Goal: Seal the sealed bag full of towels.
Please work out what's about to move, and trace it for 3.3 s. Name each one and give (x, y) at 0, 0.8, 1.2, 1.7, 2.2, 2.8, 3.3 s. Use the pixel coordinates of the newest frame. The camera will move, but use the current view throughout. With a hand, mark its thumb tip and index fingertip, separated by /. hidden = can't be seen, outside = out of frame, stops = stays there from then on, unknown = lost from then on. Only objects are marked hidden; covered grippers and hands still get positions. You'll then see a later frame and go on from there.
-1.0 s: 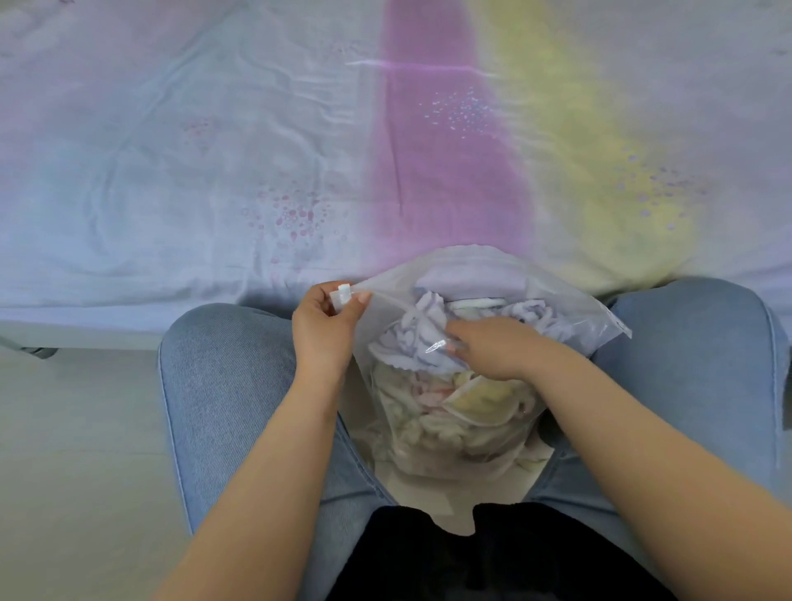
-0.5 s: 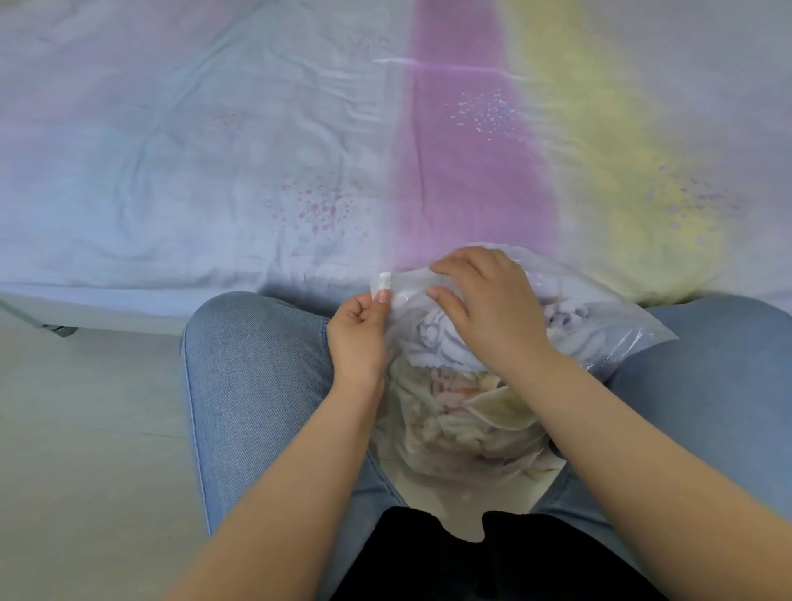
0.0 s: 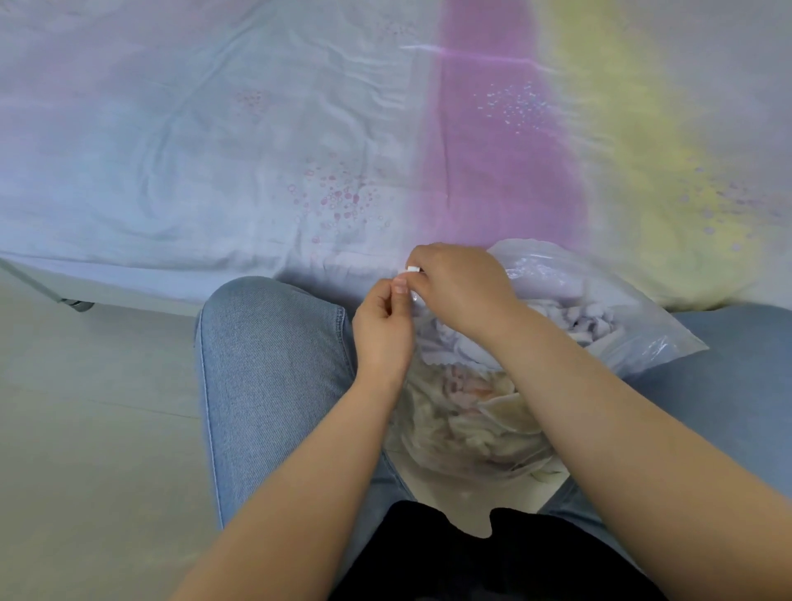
clear plastic zip bag of towels: (507, 366) (506, 371) (480, 390) (481, 385) (473, 382) (466, 383) (468, 375)
left hand: (395, 281)/(412, 300) (406, 277)/(412, 294) (352, 271)/(361, 282) (462, 309)/(459, 313) (425, 284)/(417, 293) (486, 319)/(475, 321) (455, 291)/(452, 291)
right hand: (404, 267)/(414, 267) (422, 283)/(440, 280) (432, 318)/(448, 313) (451, 321)/(468, 317) (480, 324)/(500, 325) (489, 322)/(502, 312) (542, 321)/(551, 325)

